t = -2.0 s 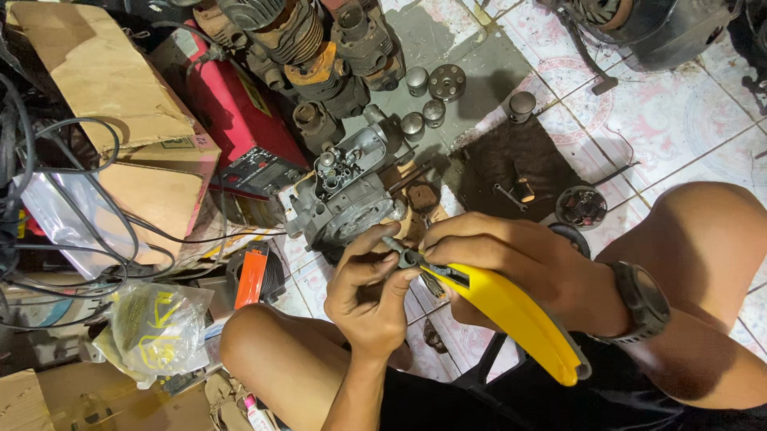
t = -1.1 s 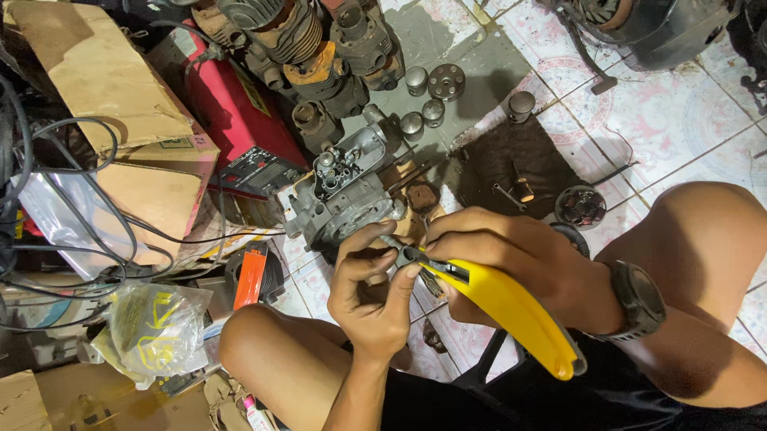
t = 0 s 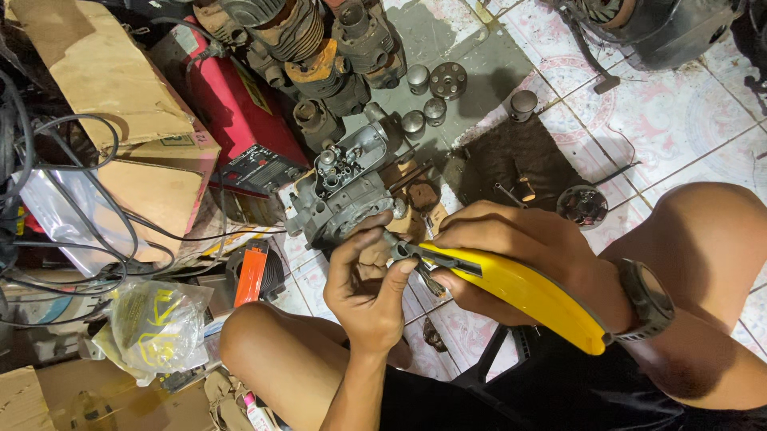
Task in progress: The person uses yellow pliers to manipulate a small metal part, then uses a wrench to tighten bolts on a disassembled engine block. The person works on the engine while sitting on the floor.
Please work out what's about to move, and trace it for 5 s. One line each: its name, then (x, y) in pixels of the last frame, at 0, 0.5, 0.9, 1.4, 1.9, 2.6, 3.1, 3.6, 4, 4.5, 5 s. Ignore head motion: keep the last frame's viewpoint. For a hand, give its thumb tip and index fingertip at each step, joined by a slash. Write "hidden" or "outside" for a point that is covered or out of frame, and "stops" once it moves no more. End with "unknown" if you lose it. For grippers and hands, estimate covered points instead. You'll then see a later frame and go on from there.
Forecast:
yellow utility knife: (518, 289) (514, 289) (517, 288) (515, 297) (507, 310) (505, 308) (523, 288) (521, 288) (522, 287) (519, 270) (513, 276)
small metal banjo fitting: (401, 249) (404, 252) (409, 253) (411, 254) (411, 255) (412, 255) (407, 247) (408, 250) (419, 251) stops
left hand: (409, 262)/(375, 236) (412, 264)/(393, 245) (413, 259)/(407, 238) (405, 255)/(409, 242) (404, 255)/(405, 246) (407, 256)/(408, 241) (413, 264)/(393, 241) (418, 265)/(381, 228) (431, 264)/(408, 245) (430, 259)/(412, 248) (428, 257)/(413, 246)
right hand: (441, 280)/(438, 250) (444, 284)/(440, 240) (451, 287)/(439, 236) (454, 293)/(440, 249) (449, 303)/(437, 253) (455, 302)/(438, 254) (452, 282)/(445, 238) (456, 288)/(443, 238) (460, 287)/(447, 237) (454, 266)/(450, 228) (450, 272)/(443, 240)

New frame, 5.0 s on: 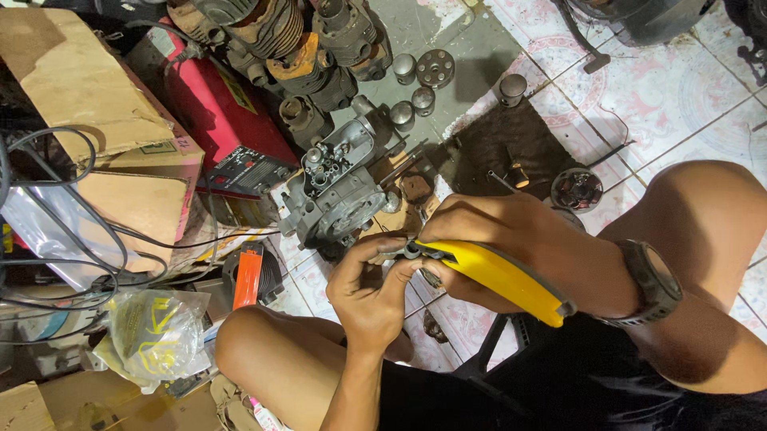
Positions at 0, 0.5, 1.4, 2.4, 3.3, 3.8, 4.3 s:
yellow utility knife: (497, 273) (502, 278) (503, 278) (490, 271) (496, 246) (495, 268) (500, 257)
left hand: (415, 255)/(399, 244) (416, 259)/(390, 250) (409, 261)/(389, 256) (412, 257)/(397, 262) (414, 255)/(391, 246) stops
right hand: (433, 271)/(425, 239) (438, 281)/(422, 231) (442, 276)/(424, 229) (431, 277)/(420, 240) (435, 254)/(427, 220) (427, 260)/(419, 231) (436, 258)/(417, 231)

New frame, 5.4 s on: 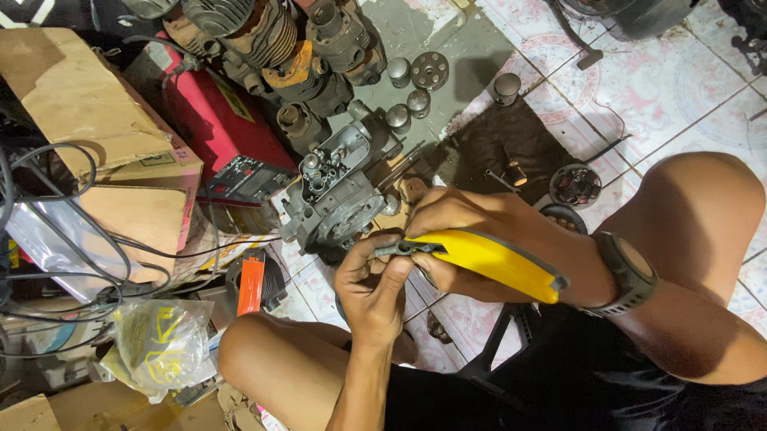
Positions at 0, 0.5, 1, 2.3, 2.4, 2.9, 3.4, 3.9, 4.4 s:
yellow utility knife: (488, 257) (484, 259) (479, 259) (481, 250) (480, 248) (480, 267) (481, 273) (475, 264) (466, 264)
right hand: (429, 252)/(411, 235) (427, 254)/(414, 230) (427, 253)/(417, 233) (426, 260)/(418, 233) (425, 261)/(418, 231) (427, 259)/(413, 238) (427, 256)/(415, 239) (433, 271)/(413, 241) (426, 276)/(414, 245)

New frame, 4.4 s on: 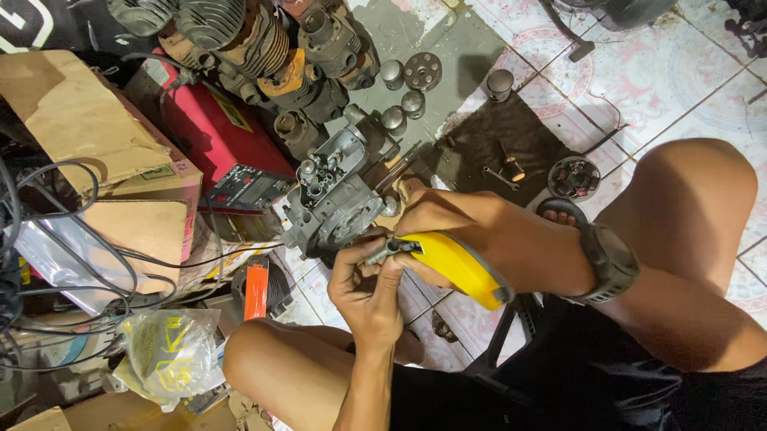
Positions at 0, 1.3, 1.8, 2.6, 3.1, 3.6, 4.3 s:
yellow utility knife: (452, 261) (466, 260) (456, 254) (463, 265) (491, 247) (485, 274) (517, 236)
small metal banjo fitting: (388, 247) (381, 249) (380, 245) (386, 248) (386, 255) (387, 258) (390, 276)
left hand: (398, 256)/(381, 245) (388, 259)/(374, 245) (387, 255)/(373, 242) (396, 258)/(378, 248) (393, 267)/(376, 256) (394, 269)/(375, 262) (397, 285)/(376, 283)
right hand: (414, 275)/(401, 245) (416, 270)/(393, 246) (407, 266)/(394, 245) (418, 272)/(405, 243) (418, 260)/(413, 222) (424, 270)/(412, 237) (436, 269)/(421, 234)

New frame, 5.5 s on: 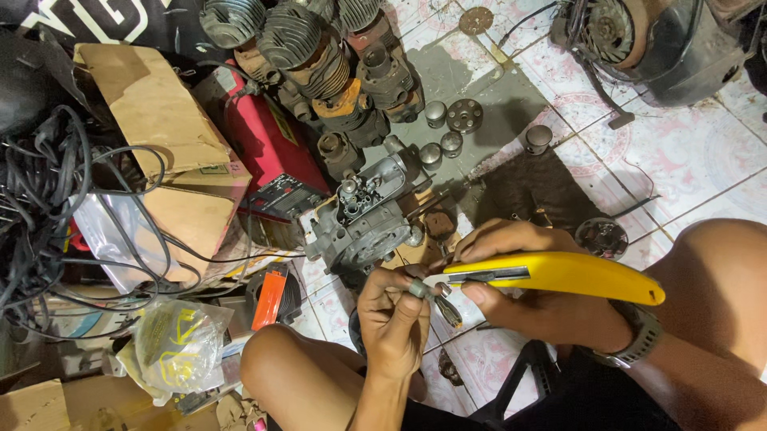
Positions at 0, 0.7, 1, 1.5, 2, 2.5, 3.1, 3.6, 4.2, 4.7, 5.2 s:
yellow utility knife: (549, 272) (528, 277) (528, 280) (529, 282) (532, 269) (530, 268) (524, 286) (519, 294) (525, 297) (525, 306) (544, 215)
small metal banjo fitting: (418, 289) (420, 298) (417, 299) (418, 297) (425, 300) (420, 298) (417, 299) (419, 299) (421, 302) (421, 300) (411, 266)
left hand: (415, 300)/(410, 288) (414, 296)/(413, 293) (411, 295)/(413, 292) (406, 304)/(412, 294) (412, 296)/(413, 294) (405, 291)/(407, 297) (407, 303)/(412, 280) (409, 303)/(415, 282) (407, 307)/(417, 286) (403, 304)/(415, 286) (404, 267)/(412, 243)
right hand: (472, 290)/(469, 257) (460, 297)/(446, 266) (462, 300)/(447, 274) (462, 302)/(448, 269) (469, 290)/(463, 254) (468, 290)/(455, 256) (457, 315)/(444, 283) (459, 321)/(442, 292) (464, 320)/(449, 285) (460, 321)/(442, 291) (483, 225)/(488, 202)

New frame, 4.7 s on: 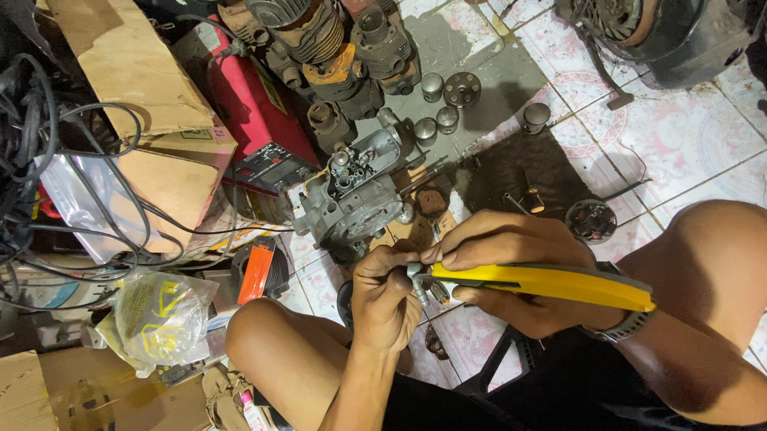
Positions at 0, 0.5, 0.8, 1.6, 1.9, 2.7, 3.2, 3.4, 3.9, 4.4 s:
yellow utility knife: (539, 281) (552, 189) (499, 173) (485, 244) (484, 241) (488, 247) stops
small metal banjo fitting: (417, 275) (407, 241) (423, 229) (440, 257) (451, 248) (460, 223) (465, 219) (465, 222) (450, 230) (473, 225)
left hand: (399, 280)/(411, 261) (400, 242)/(409, 217) (429, 236)/(426, 212) (439, 253)/(436, 246) (452, 250)/(451, 245) (460, 220)/(464, 218) (464, 216)/(467, 213) (463, 218)/(466, 215) (448, 227)/(451, 225) (488, 227)/(481, 228)
right hand: (463, 297)/(445, 265) (485, 199)/(491, 176) (469, 184)/(481, 184) (490, 268)/(495, 267) (491, 263)/(494, 264) (492, 200)/(496, 195) (496, 193)/(502, 187) (497, 192)/(501, 184) (539, 182)/(537, 179) (524, 186)/(523, 180)

